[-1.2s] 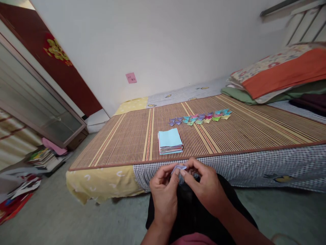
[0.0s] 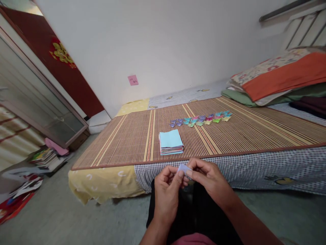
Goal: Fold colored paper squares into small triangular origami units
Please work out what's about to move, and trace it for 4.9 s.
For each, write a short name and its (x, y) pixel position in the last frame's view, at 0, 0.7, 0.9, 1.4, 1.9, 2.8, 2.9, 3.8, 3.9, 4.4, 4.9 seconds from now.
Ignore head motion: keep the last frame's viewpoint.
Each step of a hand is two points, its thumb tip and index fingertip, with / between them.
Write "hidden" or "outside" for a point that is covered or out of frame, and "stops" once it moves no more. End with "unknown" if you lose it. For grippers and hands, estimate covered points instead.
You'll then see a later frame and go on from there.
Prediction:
lavender folded origami unit: (184, 169) (184, 172) (185, 172) (185, 173) (189, 179) (179, 134) (180, 127) (174, 123) stops
left hand: (183, 168)/(184, 176) (187, 171)/(187, 178) (187, 171)/(187, 179) (189, 173)/(187, 183) (192, 181)/(190, 193) (179, 134)/(179, 135) (177, 124)/(177, 124) (176, 121)/(176, 123) stops
right hand: (184, 170)/(190, 179) (187, 171)/(193, 180) (186, 172)/(191, 181) (187, 174)/(191, 186) (191, 179)/(199, 190) (182, 136)/(183, 142) (182, 128)/(182, 133) (179, 121)/(179, 124) (179, 121)/(178, 124) (178, 122)/(175, 123) (179, 123)/(179, 125)

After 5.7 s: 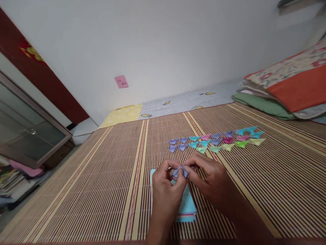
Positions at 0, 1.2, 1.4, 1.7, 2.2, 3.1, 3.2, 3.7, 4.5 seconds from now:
lavender folded origami unit: (181, 172) (183, 169) (183, 168) (184, 168) (184, 169) (182, 165) (182, 165) (183, 164) (180, 167)
left hand: (183, 168)/(183, 172) (183, 168)/(181, 169) (181, 168)/(180, 169) (183, 168)/(181, 169) (185, 167)/(184, 166) (179, 165)/(182, 168) (178, 165)/(180, 168) (182, 166)/(182, 168) (176, 164)/(177, 164)
right hand: (186, 166)/(185, 173) (189, 162)/(188, 170) (193, 162)/(190, 167) (194, 162)/(190, 166) (189, 164)/(186, 169) stops

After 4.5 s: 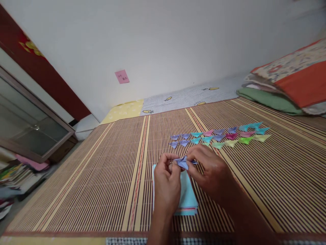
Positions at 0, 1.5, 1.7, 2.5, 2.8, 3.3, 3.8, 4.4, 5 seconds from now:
lavender folded origami unit: (182, 163) (185, 163) (185, 163) (189, 160) (190, 161) (186, 161) (186, 162) (241, 168) (194, 146)
left hand: (178, 159)/(179, 159) (185, 164)/(190, 164) (184, 163)/(190, 165) (185, 163)/(192, 163) (186, 164)/(193, 165) (180, 162)/(186, 164) (180, 159)/(182, 153) (179, 158)/(178, 157) (176, 157)/(176, 157)
right hand: (190, 159)/(188, 165) (190, 160)/(189, 165) (190, 160)/(188, 164) (196, 159)/(197, 164) (196, 159)/(196, 164) (197, 159)/(189, 160) (196, 159)/(191, 164) (254, 168)/(246, 170) (198, 144)/(197, 144)

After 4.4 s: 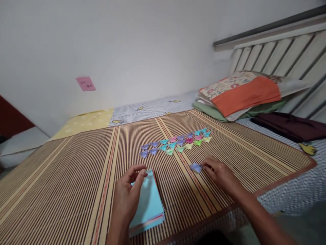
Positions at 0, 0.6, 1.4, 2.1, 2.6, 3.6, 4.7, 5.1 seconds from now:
lavender folded origami unit: (196, 167) (162, 155) (161, 158) stops
left hand: (146, 169)/(146, 169) (143, 169)/(144, 169) (142, 169)/(144, 169) (142, 168)/(144, 169) (116, 171)/(119, 171) (146, 186)/(144, 189) (142, 179)/(141, 187) (142, 179)/(141, 186)
right hand: (205, 166)/(200, 168) (166, 152)/(165, 152) (168, 151)/(165, 152) (171, 149)/(171, 150) (157, 177)/(152, 173) (162, 182)/(159, 185) (158, 178)/(153, 175) (157, 178)/(152, 177)

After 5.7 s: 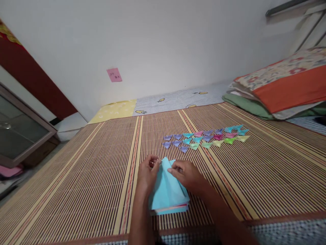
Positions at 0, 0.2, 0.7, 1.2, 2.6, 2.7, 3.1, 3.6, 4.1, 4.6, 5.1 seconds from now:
light blue paper square: (168, 184) (167, 184) (176, 192) hidden hidden hidden hidden hidden hidden hidden hidden
left hand: (160, 160)/(159, 160) (161, 160)/(160, 162) (157, 179)/(154, 166) outside/(182, 240) unknown
right hand: (169, 170)/(175, 177) (168, 173)/(177, 177) (190, 173)/(182, 169) outside unknown

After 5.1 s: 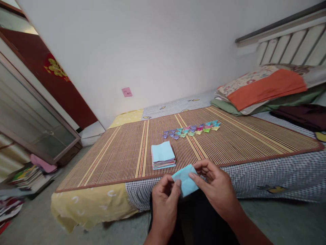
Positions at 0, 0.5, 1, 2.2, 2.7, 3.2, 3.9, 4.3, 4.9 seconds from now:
light blue paper square: (185, 180) (190, 189) (195, 181) (175, 172) (175, 170) (171, 168) (181, 171) (183, 170) (177, 173)
left hand: (181, 179)/(180, 187) (182, 179)/(191, 190) (182, 179)/(193, 195) (175, 175)/(181, 181) (179, 176)/(181, 176) (174, 173)/(173, 169) (183, 177)/(185, 178) (177, 177)/(180, 175) (173, 177)/(166, 166)
right hand: (189, 172)/(193, 169) (188, 174)/(195, 188) (196, 165)/(199, 179) (192, 180)/(186, 184) (187, 176)/(190, 181) (188, 176)/(186, 168) (188, 174)/(189, 180) (191, 172)/(192, 159) (187, 180)/(186, 185)

